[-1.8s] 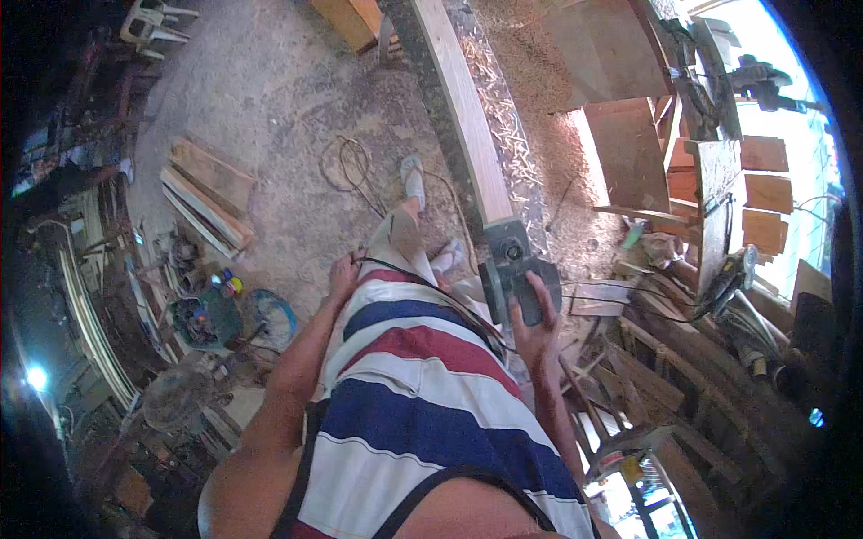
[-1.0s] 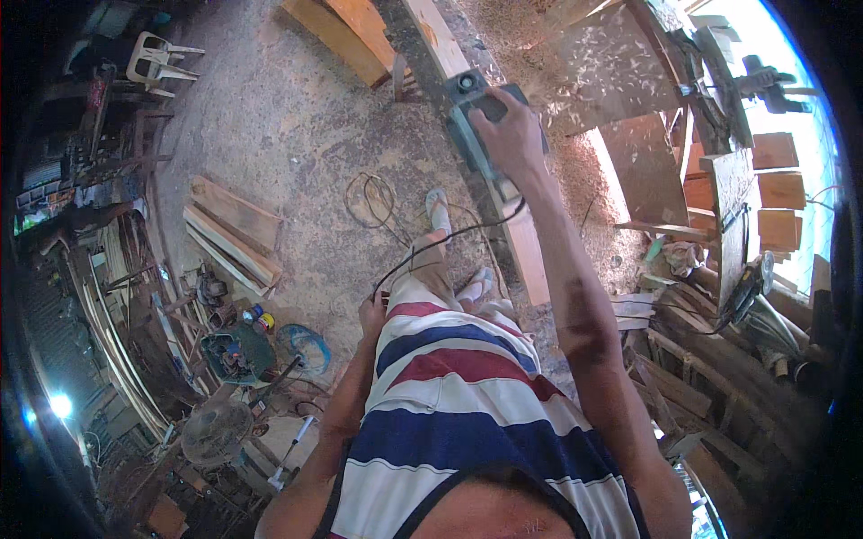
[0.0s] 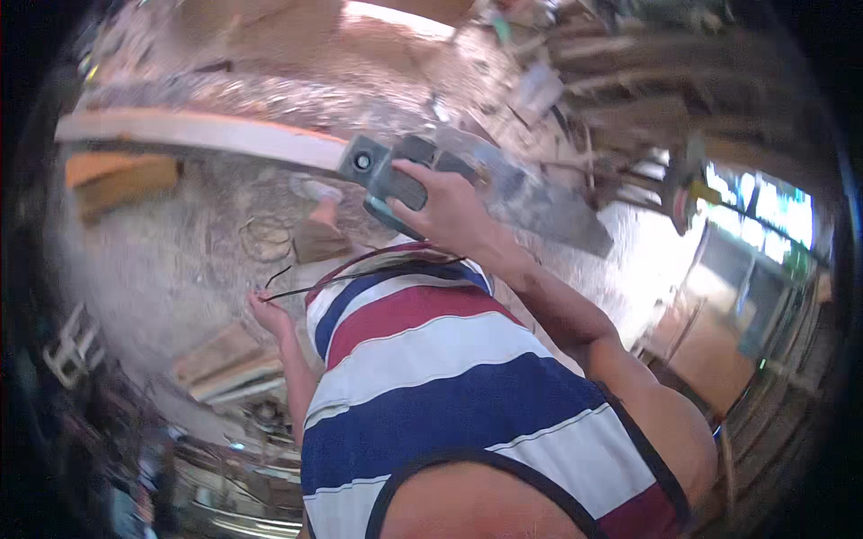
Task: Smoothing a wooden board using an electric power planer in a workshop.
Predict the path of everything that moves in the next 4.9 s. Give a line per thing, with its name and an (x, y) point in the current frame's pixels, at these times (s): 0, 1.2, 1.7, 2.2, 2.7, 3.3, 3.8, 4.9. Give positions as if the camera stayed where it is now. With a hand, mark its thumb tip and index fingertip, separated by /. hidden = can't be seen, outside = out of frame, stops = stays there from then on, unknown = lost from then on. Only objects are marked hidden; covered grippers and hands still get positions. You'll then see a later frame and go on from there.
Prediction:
electric power planer: (405, 178) (510, 195) stops
long pale wooden board: (222, 132) (222, 132) (177, 161) (232, 187) (248, 272) (168, 294) (169, 259) (258, 157)
black power cord: (357, 274) (330, 233) stops
left hand: (265, 296)/(258, 287) (341, 309)/(340, 312) (329, 303)/(334, 303) (306, 220)/(332, 186) (282, 392)/(266, 335) (238, 537)/(191, 453) (266, 519)/(197, 442) (345, 238)/(367, 208)
right hand: (387, 201)/(391, 161) (485, 175)/(493, 137) (349, 175)/(344, 129) (390, 233)/(382, 184) (419, 346)/(323, 263) (388, 516)/(217, 384) (383, 468)/(249, 359) (392, 213)/(398, 201)

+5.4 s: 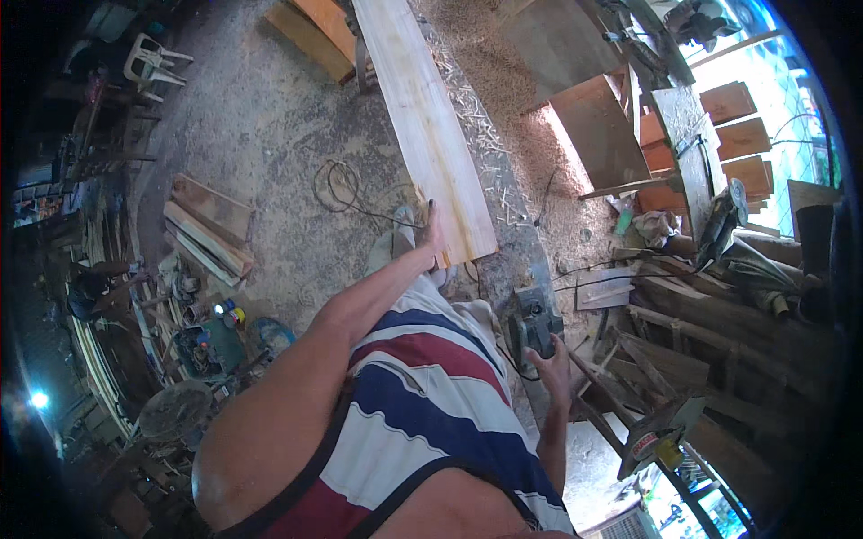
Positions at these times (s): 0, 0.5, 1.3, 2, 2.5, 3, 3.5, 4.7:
electric power planer: (534, 327) (533, 333) (484, 201) (441, 83) (418, 31) (411, 9) (464, 210) (400, 21)
black power cord: (391, 220) (462, 271) (399, 271) (399, 179) (386, 125) (364, 85) (380, 242) (344, 90)
left hand: (430, 199)/(449, 205) (443, 281)/(442, 275) (341, 266)/(331, 271) (338, 218)/(328, 234) (331, 187)/(322, 206) (316, 196)/(318, 213) (295, 255)/(298, 266) (299, 186)/(315, 210)
right hand: (530, 345)/(550, 331) (541, 319)/(556, 309) (479, 201)/(488, 184) (427, 61)/(438, 52) (402, 7)/(411, 3) outside (458, 216)/(466, 193) (386, 4)/outside

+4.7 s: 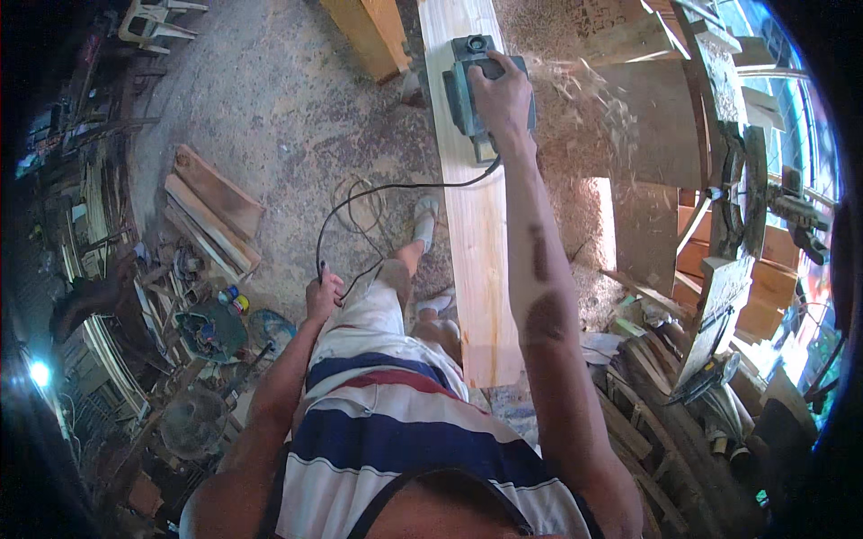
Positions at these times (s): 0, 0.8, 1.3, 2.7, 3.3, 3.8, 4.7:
electric power planer: (485, 92) (505, 179) (507, 427) (515, 423) stops
long pale wooden board: (477, 202) (477, 202) (477, 202) (496, 197) (459, 209) (408, 202) (389, 327)
black power cord: (391, 186) (344, 282) (468, 428) (377, 521) stops
left hand: (324, 265)/(340, 286) (295, 289)/(292, 289) (366, 294)/(364, 289) (475, 325)/(466, 312) (442, 332)/(452, 324) (370, 286)/(385, 289) (381, 331)/(397, 331)
right hand: (476, 67)/(492, 53) (501, 166)/(515, 152) (489, 428)/(510, 417) (507, 330)/(521, 328) (472, 347)/(475, 345) (410, 354)/(404, 343) (398, 440)/(394, 421)

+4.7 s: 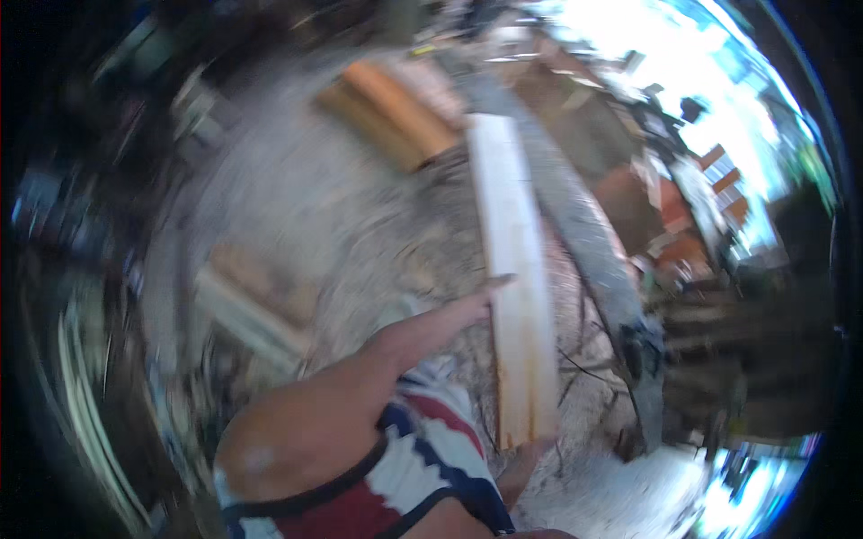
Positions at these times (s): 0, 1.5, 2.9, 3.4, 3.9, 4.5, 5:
long pale wooden board: (518, 276) (370, 236) (533, 176) (530, 195) (519, 120) stops
left hand: (513, 281)/(521, 287) (360, 237)/(373, 246) (532, 202)/(518, 220) (439, 138)/(433, 145) (457, 68)/(452, 62) stops
right hand: (559, 418)/(541, 409) (506, 335)/(494, 341) (578, 286)/(597, 307) (558, 290)/(563, 305) (543, 110)/(552, 109) (543, 37)/(548, 38) (543, 26)/(547, 25)

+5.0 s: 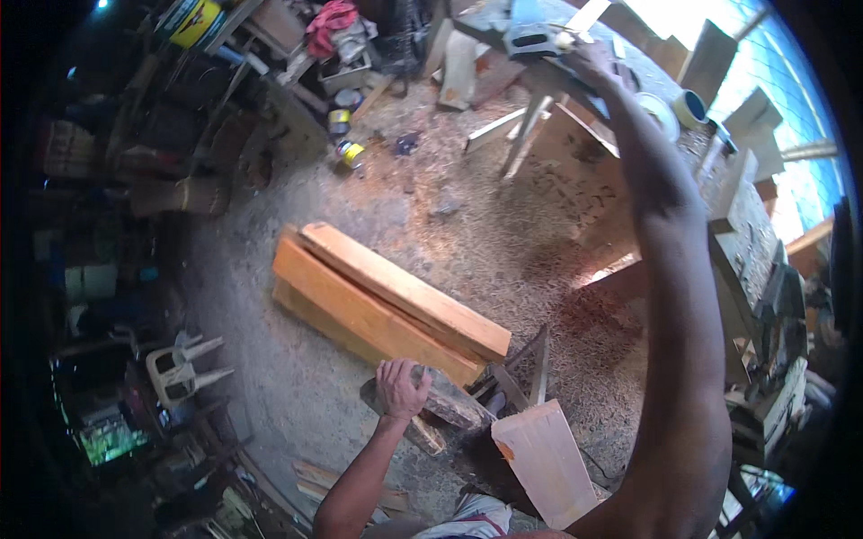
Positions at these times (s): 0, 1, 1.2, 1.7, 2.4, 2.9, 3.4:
red tape measure with yellow blade: (573, 43) (481, 519) outside (408, 524) outside (521, 532) (556, 521)
left hand: (428, 372)/(416, 365) (448, 343)/(432, 336) (503, 439)/(500, 431) (429, 509)/(433, 494) (503, 531)/(505, 519) (511, 518)/(511, 509) (555, 503)/(546, 497)
right hand: (569, 46)/(572, 31) (505, 494)/(506, 473) (547, 520)/(541, 504) (451, 515)/(470, 502) (578, 511)/(577, 505) (600, 484)/(603, 475) (594, 492)/(602, 483)

